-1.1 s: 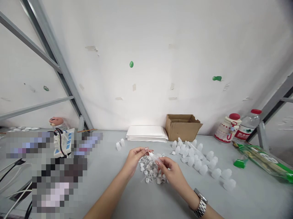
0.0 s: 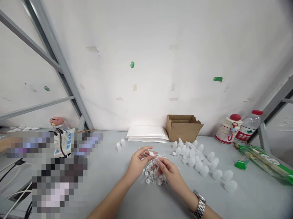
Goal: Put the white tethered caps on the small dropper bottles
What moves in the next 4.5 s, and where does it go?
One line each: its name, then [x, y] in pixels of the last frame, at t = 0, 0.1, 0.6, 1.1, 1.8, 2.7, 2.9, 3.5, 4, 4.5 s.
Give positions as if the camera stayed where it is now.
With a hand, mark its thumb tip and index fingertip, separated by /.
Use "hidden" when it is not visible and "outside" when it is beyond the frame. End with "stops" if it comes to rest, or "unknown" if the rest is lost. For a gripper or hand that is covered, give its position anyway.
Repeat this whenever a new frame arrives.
small translucent dropper bottle: [155, 158] [154, 157] [113, 152] [114, 152] stops
white tethered cap: [152, 154] [151, 152] [111, 149] [115, 148] stops
small translucent dropper bottle: [178, 150] [178, 150] [178, 150] [178, 150] [178, 150] [178, 151] [174, 153] [171, 152] [166, 154] [162, 156]
white tethered cap: hidden hidden hidden hidden hidden [154, 154] [149, 150] [148, 151] [147, 149] [150, 151]
left hand: [155, 156]/[154, 147] [153, 154]/[152, 145] [113, 150]/[112, 147] [116, 149]/[116, 147] [117, 148]/[109, 143] [156, 153]/[155, 154] [150, 147]/[148, 148] [147, 152]/[152, 148] [147, 149]/[148, 144] [149, 152]/[151, 149]
right hand: [157, 160]/[152, 161] [158, 160]/[153, 158] [160, 160]/[156, 156] [159, 160]/[155, 156] [163, 157]/[161, 153] [175, 151]/[175, 152] [171, 154]/[172, 155] [169, 152]/[166, 152] [164, 156]/[164, 156] [164, 159]/[161, 155]

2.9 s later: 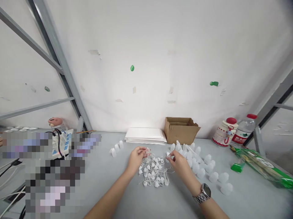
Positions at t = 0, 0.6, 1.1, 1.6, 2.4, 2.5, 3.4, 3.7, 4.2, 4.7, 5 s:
small translucent dropper bottle: [171, 155] [168, 154] [163, 156] [159, 158] [157, 159] stops
white tethered cap: [146, 151] [146, 153] [145, 151] [148, 153] [146, 154] [146, 153] [144, 150] [144, 150] [141, 149] [149, 156] [150, 156]
left hand: [148, 149]/[146, 150] [145, 154]/[150, 150] [145, 151]/[147, 146] [147, 153]/[149, 151] [146, 155]/[150, 156] [146, 157]/[150, 156] [147, 151]/[146, 149] [146, 150]/[147, 149] [143, 147]/[142, 145] [153, 155]/[153, 154] [152, 154]/[153, 154]
right hand: [169, 156]/[170, 157] [166, 154]/[164, 154] [161, 157]/[161, 158] [162, 161]/[158, 157] [161, 163]/[158, 159] [161, 162]/[158, 159] [161, 162]/[158, 159] [160, 163]/[158, 159] [160, 162]/[158, 159] [157, 165]/[155, 162] [157, 163]/[157, 161]

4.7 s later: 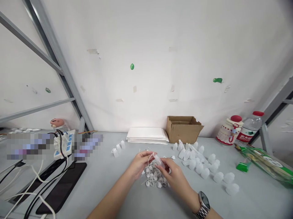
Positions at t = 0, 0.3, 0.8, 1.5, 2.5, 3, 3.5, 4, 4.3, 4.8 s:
small translucent dropper bottle: [158, 161] [160, 159] [161, 160] [158, 161] [160, 160] [161, 160] [160, 161] [160, 162] [160, 165] [161, 166]
white tethered cap: [152, 156] [152, 156] [154, 157] [153, 156] [154, 156] [155, 157] [157, 156] [157, 157] [159, 157] [160, 158]
left hand: [155, 155]/[155, 154] [154, 154]/[155, 154] [157, 158]/[157, 154] [155, 155]/[154, 153] [156, 155]/[156, 154] [158, 157]/[158, 154] [157, 156]/[160, 155] [158, 160]/[163, 158] [157, 159]/[165, 159] [157, 159]/[166, 160]
right hand: [159, 165]/[158, 162] [160, 163]/[159, 161] [160, 163]/[159, 161] [159, 165]/[157, 162] [160, 164]/[159, 162] [160, 164]/[160, 162] [159, 164]/[158, 162] [158, 164]/[158, 164] [162, 164]/[160, 171] [164, 167]/[159, 174]

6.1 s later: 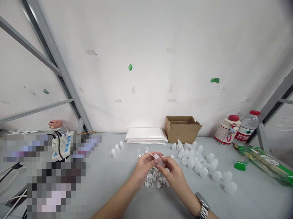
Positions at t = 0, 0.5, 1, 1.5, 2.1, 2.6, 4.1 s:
small translucent dropper bottle: [159, 161] [160, 161] [160, 161] [160, 163] [160, 163] [161, 162] [165, 155]
white tethered cap: [156, 156] [157, 156] [157, 157] [156, 158] [157, 158] [158, 157] [163, 150]
left hand: [159, 158]/[160, 154] [162, 164]/[162, 155] [158, 159]/[162, 155] [159, 163]/[162, 157] [158, 161]/[163, 156] [157, 160]/[162, 151] [142, 152]/[137, 152]
right hand: [157, 164]/[158, 162] [161, 164]/[159, 163] [159, 164]/[159, 164] [160, 165]/[159, 164] [160, 165]/[159, 164] [160, 165]/[160, 164] [163, 159]/[164, 159]

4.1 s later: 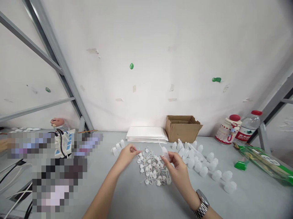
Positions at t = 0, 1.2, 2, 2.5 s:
small translucent dropper bottle: [166, 154] [160, 158] [156, 160] [156, 163]
white tethered cap: [163, 148] [158, 153] [154, 154] [154, 156]
white tethered cap: [140, 154] [141, 151] [151, 153] [150, 154]
left hand: [142, 150]/[137, 150] [141, 152]/[143, 150] [154, 153]/[153, 153] [155, 153]/[156, 153]
right hand: [164, 158]/[164, 157] [159, 161]/[159, 157] [156, 163]/[154, 162] [157, 164]/[155, 166]

